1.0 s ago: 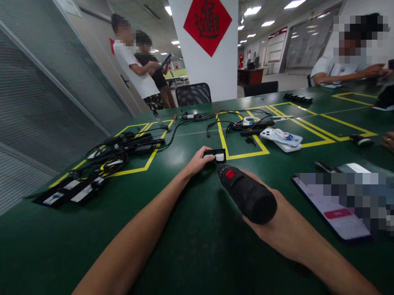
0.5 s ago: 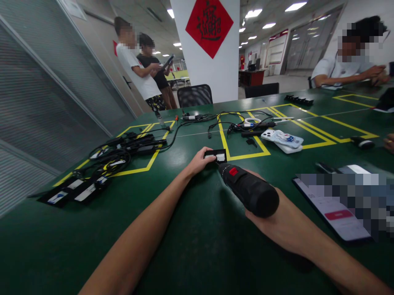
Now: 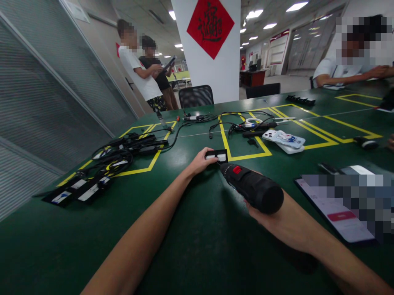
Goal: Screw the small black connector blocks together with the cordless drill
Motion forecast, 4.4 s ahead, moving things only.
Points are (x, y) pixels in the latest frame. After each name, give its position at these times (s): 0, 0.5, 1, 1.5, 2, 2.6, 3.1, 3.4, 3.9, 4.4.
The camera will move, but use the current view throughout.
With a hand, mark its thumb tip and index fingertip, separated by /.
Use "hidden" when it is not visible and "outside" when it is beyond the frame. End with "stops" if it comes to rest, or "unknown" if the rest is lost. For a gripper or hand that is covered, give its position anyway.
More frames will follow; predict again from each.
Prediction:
black and red cordless drill: (254, 187) (254, 187) (253, 187) (262, 193) (227, 194) (236, 200) stops
small black connector block: (217, 156) (217, 156) (217, 155) (216, 155) (216, 157) (219, 156) (215, 157) (213, 154) (209, 156) (210, 156)
silver-white connector insert: (222, 157) (222, 157) (221, 157) (220, 156) (218, 158) (221, 157) (214, 158) (213, 159) (210, 150) (215, 144)
left hand: (218, 159)/(215, 152) (218, 158)/(216, 152) (219, 160)/(216, 152) (218, 160)/(215, 152) (220, 166)/(217, 151) (219, 164)/(221, 154) (219, 163)/(218, 147) (210, 163)/(215, 156) (206, 154)/(208, 152) (215, 161)/(209, 150)
right hand: (250, 205)/(243, 171) (251, 204)/(245, 171) (250, 204)/(245, 169) (260, 210)/(257, 172) (235, 214)/(235, 177) (224, 152)/(225, 150) (213, 149)/(213, 147) (216, 145)/(217, 143) (215, 153)/(215, 147) (220, 148)/(222, 144)

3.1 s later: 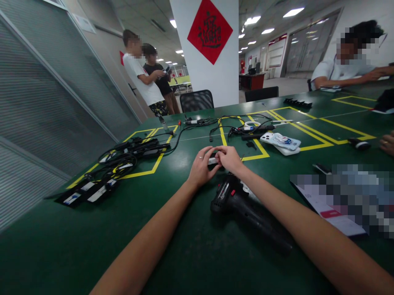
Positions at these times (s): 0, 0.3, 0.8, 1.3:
silver-white connector insert: (213, 161) (213, 161) (209, 153) (214, 147)
left hand: (218, 165)/(216, 150) (210, 165)/(214, 158) (206, 157)/(207, 155) (214, 163)/(209, 153)
right hand: (212, 152)/(212, 150) (215, 148)/(216, 146) (214, 156)/(215, 150) (219, 151)/(221, 147)

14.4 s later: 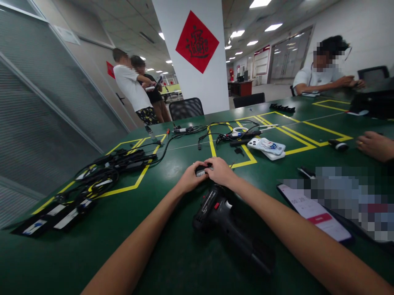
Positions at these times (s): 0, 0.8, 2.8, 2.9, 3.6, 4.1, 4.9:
black and red cordless drill: (218, 215) (218, 215) hidden (263, 221) (278, 228) (292, 234) (269, 197)

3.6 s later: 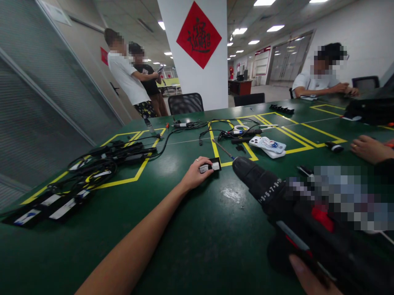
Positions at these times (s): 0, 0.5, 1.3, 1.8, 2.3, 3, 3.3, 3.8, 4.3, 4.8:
black and red cordless drill: (285, 218) (300, 222) (277, 190) (258, 189) (261, 189) (255, 190) (251, 190) (243, 189) (246, 187) (249, 185)
left hand: (213, 171)/(213, 166) (213, 171)/(213, 166) (213, 171)/(214, 165) (213, 172)/(214, 165) (211, 168)/(213, 165) (211, 170)/(213, 165) (210, 171)/(212, 159) (207, 169)/(210, 157) stops

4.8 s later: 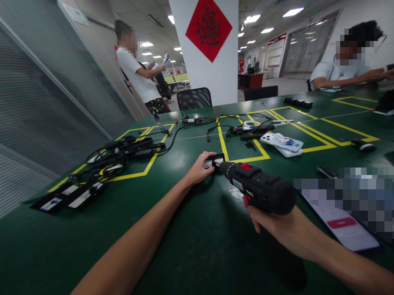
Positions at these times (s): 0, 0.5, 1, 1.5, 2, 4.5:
left hand: (213, 168)/(218, 154) (213, 168)/(218, 155) (213, 168)/(219, 161) stops
right hand: (247, 206)/(249, 218) (245, 208)/(248, 218) (246, 206)/(253, 223) (246, 208)/(253, 222) (246, 210)/(248, 219) (249, 211)/(242, 213)

